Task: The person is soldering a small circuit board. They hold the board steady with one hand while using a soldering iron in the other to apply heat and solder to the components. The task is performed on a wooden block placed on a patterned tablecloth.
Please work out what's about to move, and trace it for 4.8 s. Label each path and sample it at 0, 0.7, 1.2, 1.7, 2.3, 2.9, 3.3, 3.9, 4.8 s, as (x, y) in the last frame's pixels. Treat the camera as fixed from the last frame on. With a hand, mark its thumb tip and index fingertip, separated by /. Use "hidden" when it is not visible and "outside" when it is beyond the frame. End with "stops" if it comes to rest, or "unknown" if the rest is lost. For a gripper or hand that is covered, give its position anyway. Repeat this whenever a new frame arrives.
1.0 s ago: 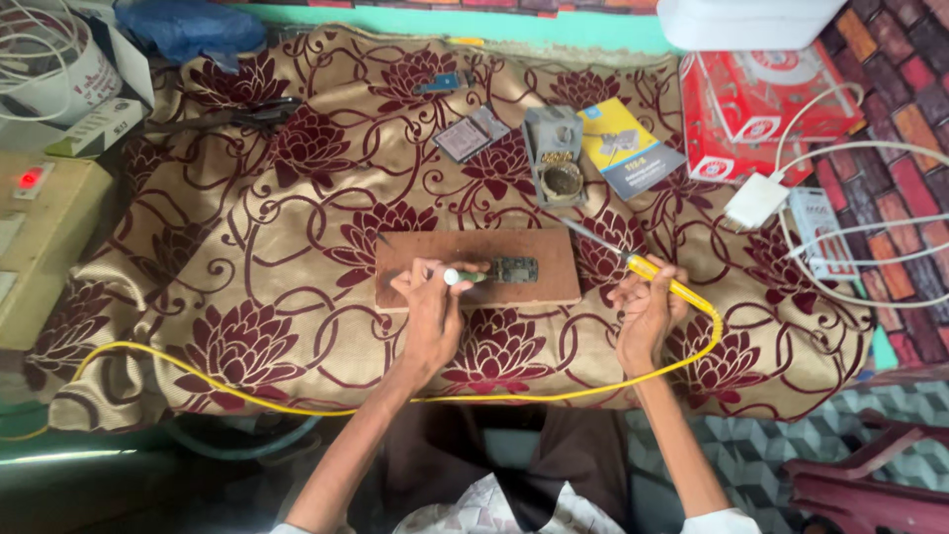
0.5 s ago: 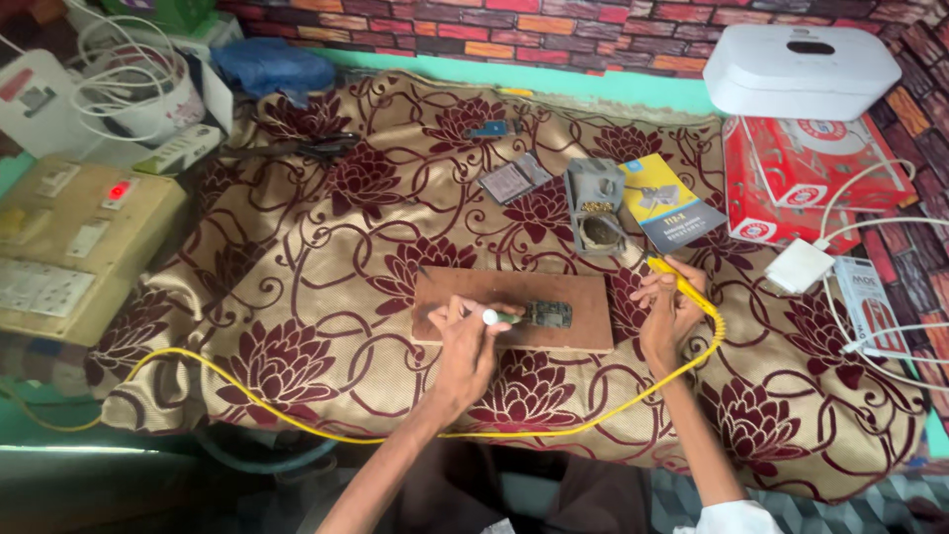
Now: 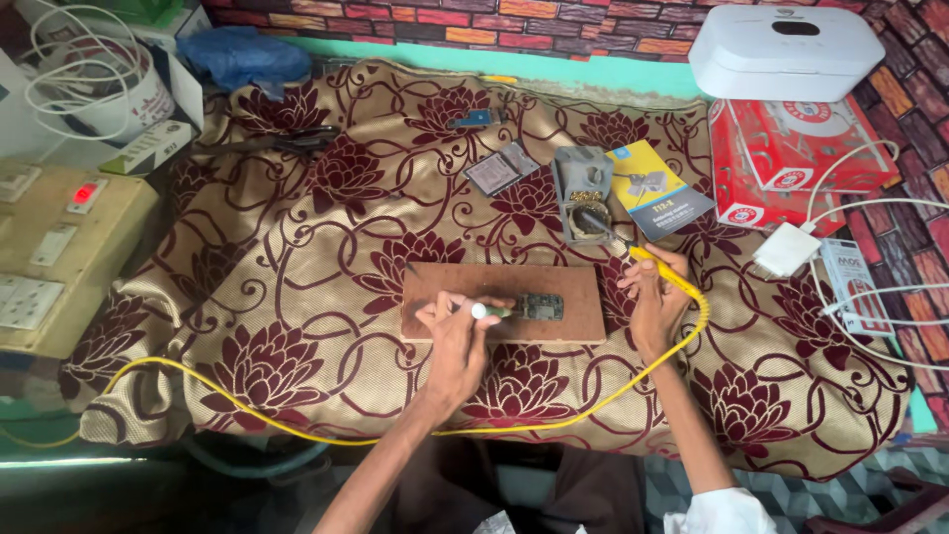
yellow soldering iron: (641, 254) (631, 342) (617, 342) stops
right hand: (646, 253)/(648, 243) (669, 332)/(641, 335) (645, 334)/(626, 334) (635, 327)/(615, 327) (637, 327)/(619, 335) (637, 314)/(618, 316) (633, 318)/(612, 320) (635, 330)/(616, 332) (635, 329)/(621, 337)

